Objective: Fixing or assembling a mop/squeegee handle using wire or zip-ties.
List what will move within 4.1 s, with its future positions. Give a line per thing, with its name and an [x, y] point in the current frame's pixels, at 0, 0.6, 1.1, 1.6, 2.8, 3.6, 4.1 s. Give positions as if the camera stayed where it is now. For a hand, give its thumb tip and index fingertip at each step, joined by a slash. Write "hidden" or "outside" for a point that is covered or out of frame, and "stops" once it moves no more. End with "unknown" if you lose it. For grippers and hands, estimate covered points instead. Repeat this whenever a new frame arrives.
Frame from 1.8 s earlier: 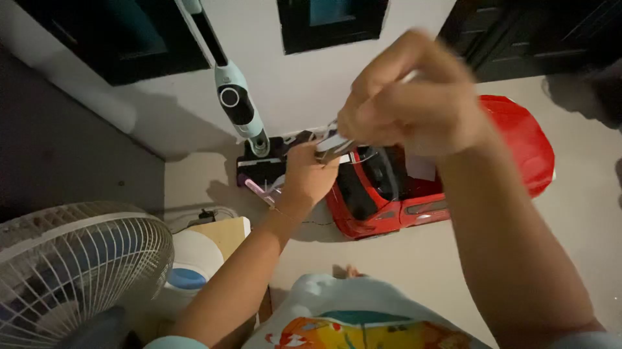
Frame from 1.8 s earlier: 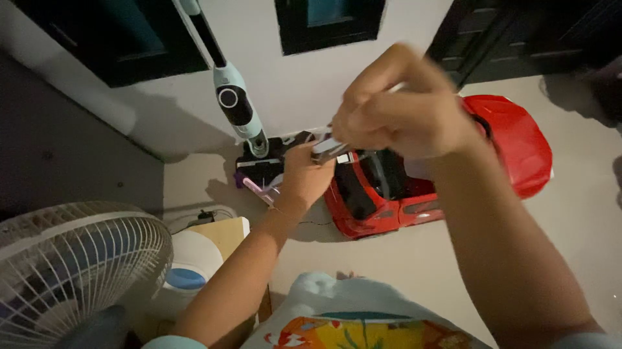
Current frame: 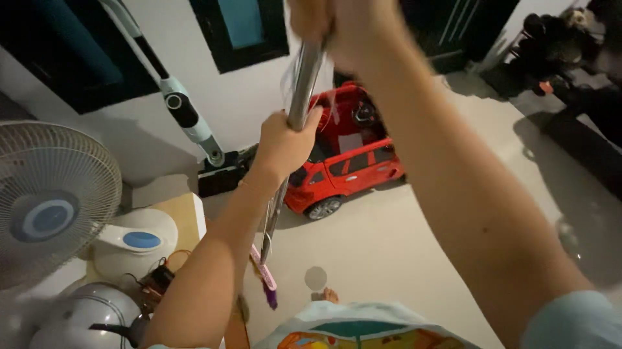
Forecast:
metal-handled broom with pink and purple head: [282, 189] [303, 187] [488, 245] [463, 253] [446, 259] outside outside
left hand: [320, 111]/[305, 138] [344, 208]/[337, 208] [496, 267]/[478, 264] [458, 268]/[448, 264] [487, 309]/[483, 310] outside outside

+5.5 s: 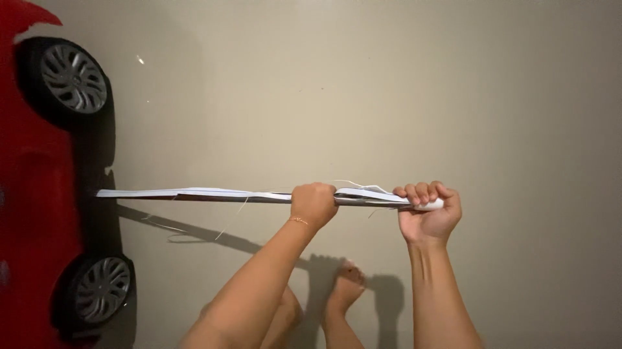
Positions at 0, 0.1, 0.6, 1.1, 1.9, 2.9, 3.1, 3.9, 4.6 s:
metal-handled broom with pink and purple head: [267, 197] [281, 196] [400, 214] [267, 346] outside outside outside outside outside
left hand: [332, 200]/[330, 203] [346, 199]/[346, 201] [494, 239]/[486, 242] [358, 300]/[356, 297] outside outside/[121, 342] outside [186, 246]/[192, 229] [108, 71]/[110, 68]
right hand: [442, 188]/[439, 202] [467, 193]/[462, 208] outside outside outside unknown

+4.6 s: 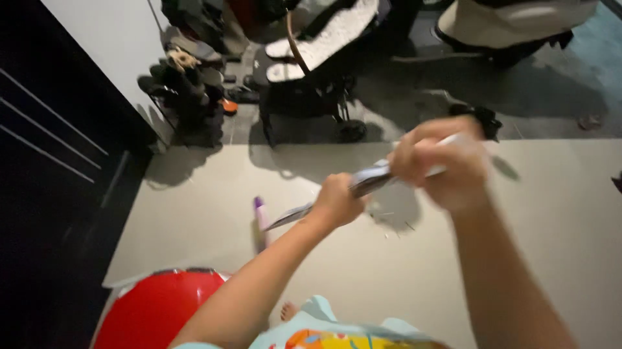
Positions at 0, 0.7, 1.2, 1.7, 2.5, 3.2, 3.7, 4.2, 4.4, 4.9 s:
metal-handled broom with pink and purple head: [306, 210] [247, 147] [247, 133] [293, 143] [304, 160] [322, 161] [348, 139] [278, 132] [294, 138] [335, 135]
left hand: [365, 195]/[359, 194] [303, 163]/[301, 162] [289, 165]/[288, 163] [344, 185]/[339, 185] [328, 190]/[324, 188] [338, 190]/[329, 184] [368, 186]/[373, 185] [321, 167]/[311, 164] [336, 172]/[329, 173] [383, 178]/[382, 182]
right hand: [423, 159]/[417, 168] [298, 107]/[294, 120] [283, 131]/[283, 141] [315, 117]/[307, 128] [290, 117]/[292, 135] [358, 124]/[351, 143] [315, 126]/[326, 142] [332, 119]/[330, 132] [342, 114]/[340, 131] [366, 102]/[358, 118]

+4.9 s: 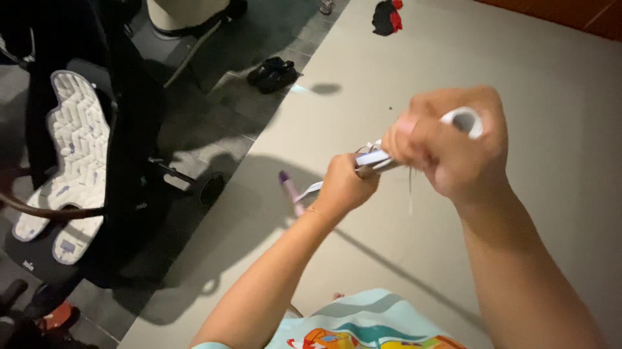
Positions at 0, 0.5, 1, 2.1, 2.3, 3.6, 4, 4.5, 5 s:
metal-handled broom with pink and purple head: [319, 188] [312, 228] [265, 179] [300, 164] [297, 187] outside outside [470, 209] outside
left hand: [371, 168]/[367, 171] [359, 202]/[353, 202] [342, 176]/[335, 174] [333, 181]/[321, 181] [332, 192]/[330, 192] outside outside [504, 256]/[505, 252] outside
right hand: [394, 138]/[408, 161] [366, 162]/[388, 184] [342, 136]/[361, 170] [312, 122]/[327, 151] [276, 164]/[288, 181] outside outside outside outside

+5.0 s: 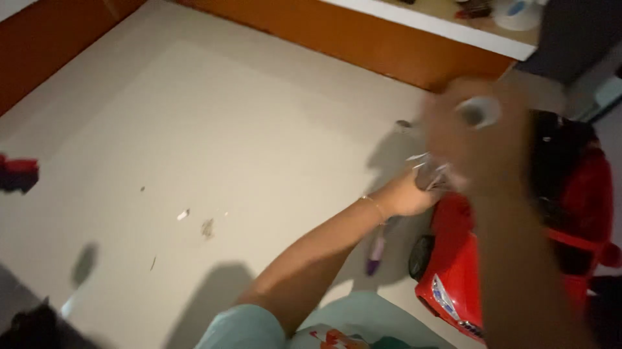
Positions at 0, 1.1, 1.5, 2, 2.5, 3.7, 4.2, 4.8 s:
metal-handled broom with pink and purple head: [426, 177] [492, 139] [402, 90] [565, 31] [495, 14] outside outside outside
left hand: [446, 190]/[456, 182] [523, 123]/[523, 113] [440, 99]/[430, 103] [561, 60]/[539, 66] [484, 43]/[483, 42] [447, 20]/[450, 21] [367, 20]/[359, 27] outside
right hand: [440, 105]/[450, 127] [522, 53]/[534, 67] [509, 18]/[520, 38] outside outside outside outside outside

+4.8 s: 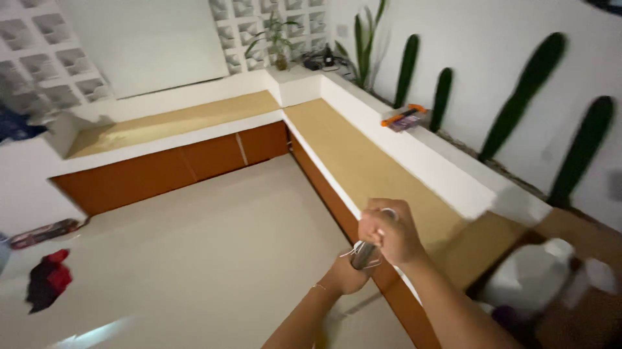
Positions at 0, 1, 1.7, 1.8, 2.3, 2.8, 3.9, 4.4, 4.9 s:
metal-handled broom with pink and purple head: [361, 258] [291, 165] [214, 93] [216, 80] [239, 49] [231, 33] [223, 25] [233, 38] outside
left hand: [367, 269]/[370, 262] [313, 175]/[314, 177] [254, 108]/[254, 110] [253, 94]/[255, 94] [269, 70]/[268, 72] [257, 58]/[262, 57] [251, 47]/[249, 47] [243, 54]/[240, 55] outside
right hand: [362, 218]/[376, 235] [267, 125]/[280, 134] [267, 56]/[274, 66] [267, 47]/[274, 57] [285, 30]/[287, 38] [268, 29]/[268, 33] [243, 8]/[244, 12] [226, 16]/[229, 23] outside

